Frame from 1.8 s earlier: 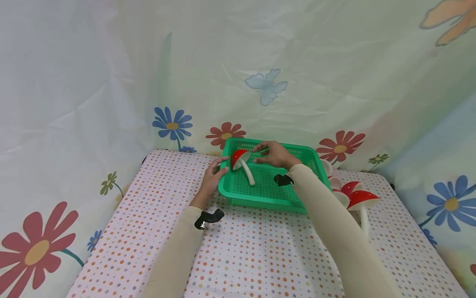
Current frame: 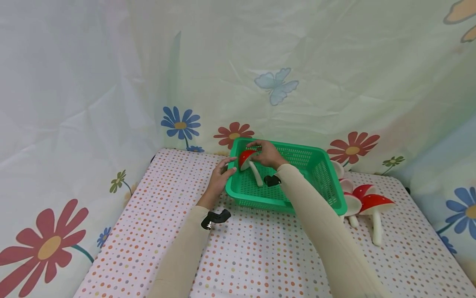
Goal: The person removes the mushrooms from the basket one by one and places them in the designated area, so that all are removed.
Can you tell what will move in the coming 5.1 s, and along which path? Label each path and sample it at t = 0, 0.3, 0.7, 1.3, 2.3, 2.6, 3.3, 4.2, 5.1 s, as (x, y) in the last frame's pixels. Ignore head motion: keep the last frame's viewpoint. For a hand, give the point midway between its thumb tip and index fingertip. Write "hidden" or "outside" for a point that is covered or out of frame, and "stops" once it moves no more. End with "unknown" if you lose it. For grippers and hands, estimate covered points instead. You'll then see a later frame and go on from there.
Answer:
red-capped toy mushroom: (251, 164) (251, 163) (251, 163) (252, 162) (275, 160) (278, 160) (283, 165) (303, 169) (328, 174)
right hand: (259, 153) (258, 153) (257, 152) (257, 151) (282, 151) (285, 151) (291, 155) (312, 159) (337, 163)

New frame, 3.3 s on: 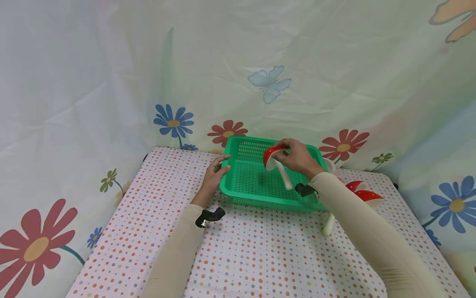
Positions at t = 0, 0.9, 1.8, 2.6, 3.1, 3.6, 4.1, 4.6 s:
red-capped toy mushroom: (277, 162) (296, 166) (320, 171) (336, 177) (351, 182) (360, 186) (375, 188) (398, 191)
right hand: (284, 152) (305, 156) (329, 160) (348, 166) (365, 172) (373, 175) (392, 179) (420, 183)

